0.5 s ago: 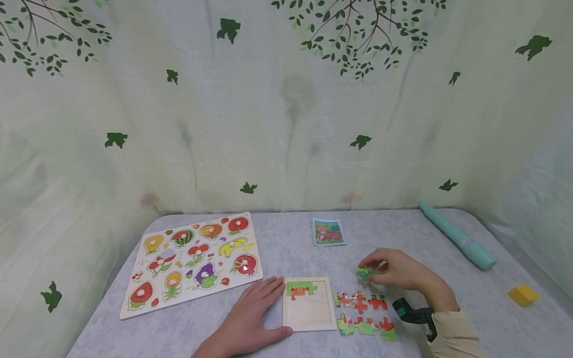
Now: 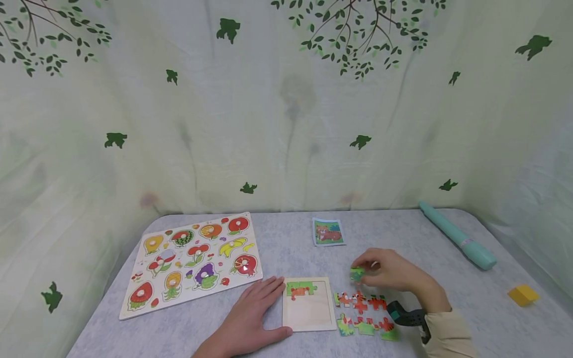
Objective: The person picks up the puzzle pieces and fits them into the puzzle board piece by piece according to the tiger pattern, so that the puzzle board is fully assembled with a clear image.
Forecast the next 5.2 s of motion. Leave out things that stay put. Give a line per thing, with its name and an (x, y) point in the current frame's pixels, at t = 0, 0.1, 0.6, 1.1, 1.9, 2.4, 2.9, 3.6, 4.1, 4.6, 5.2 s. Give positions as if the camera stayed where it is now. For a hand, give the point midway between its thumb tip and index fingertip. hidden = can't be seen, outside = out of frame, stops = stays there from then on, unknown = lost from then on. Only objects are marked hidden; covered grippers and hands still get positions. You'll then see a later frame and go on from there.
green jigsaw piece with palm leaves: (357, 274) (355, 274) (348, 275) (340, 278) (328, 284) (320, 288) stops
right hand: (346, 274) (344, 275) (337, 276) (330, 278) (319, 284) (312, 289) (311, 291) (311, 290) (310, 290) (308, 288) (316, 282)

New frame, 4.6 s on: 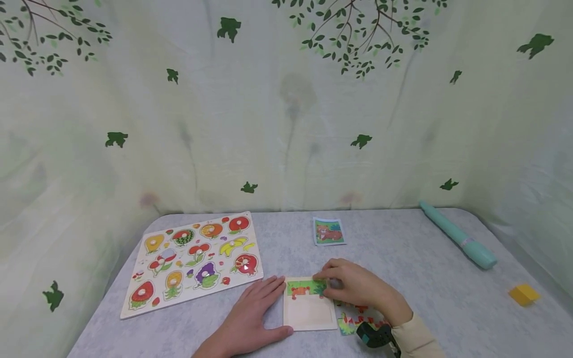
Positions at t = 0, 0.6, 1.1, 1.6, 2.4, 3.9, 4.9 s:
right hand: (309, 287) (317, 281) (323, 281) (319, 281) (327, 292) (332, 300) (330, 299)

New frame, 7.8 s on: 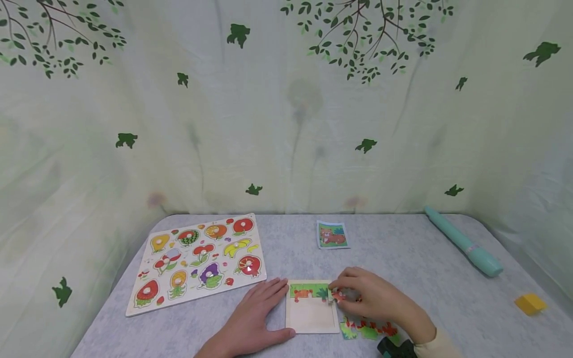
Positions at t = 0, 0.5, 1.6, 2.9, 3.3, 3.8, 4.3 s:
green and orange jigsaw edge piece: (336, 296) (330, 297) (318, 298) (302, 302) (299, 303) stops
right hand: (324, 297) (320, 297) (310, 297) (291, 302) (290, 303) (290, 308) (290, 309)

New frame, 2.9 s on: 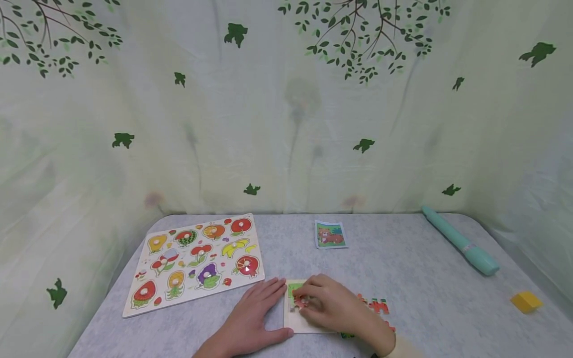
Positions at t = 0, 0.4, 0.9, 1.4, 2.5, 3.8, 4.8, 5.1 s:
right hand: (289, 302) (288, 303) (288, 308) (288, 309) (288, 306) (308, 293) (331, 283) (337, 284)

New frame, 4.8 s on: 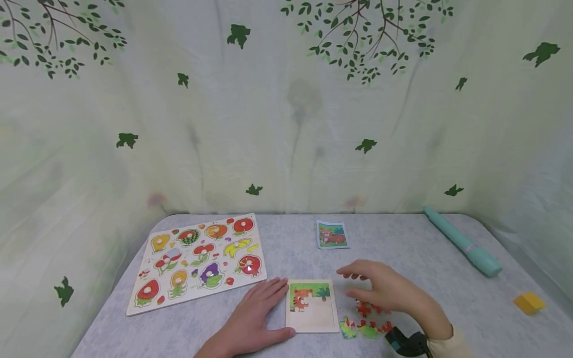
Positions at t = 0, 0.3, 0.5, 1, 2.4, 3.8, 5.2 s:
orange jigsaw piece with tiger face part: (364, 308) (364, 308) (364, 308) (364, 308) (362, 305) (362, 305) (357, 297)
right hand: (333, 283) (339, 284) (341, 285) (347, 291) (352, 304) (352, 306) (347, 295)

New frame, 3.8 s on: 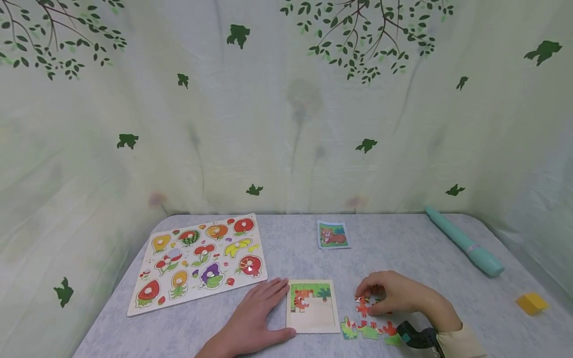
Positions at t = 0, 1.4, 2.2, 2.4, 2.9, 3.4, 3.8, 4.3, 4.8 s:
orange jigsaw piece with tiger face part: (363, 305) (357, 298) (347, 293) (344, 294) (335, 293) (328, 293) (322, 297) (316, 300) (312, 304)
right hand: (353, 307) (348, 295) (340, 291) (337, 292) (328, 292) (321, 292) (315, 294) (310, 297) (306, 304)

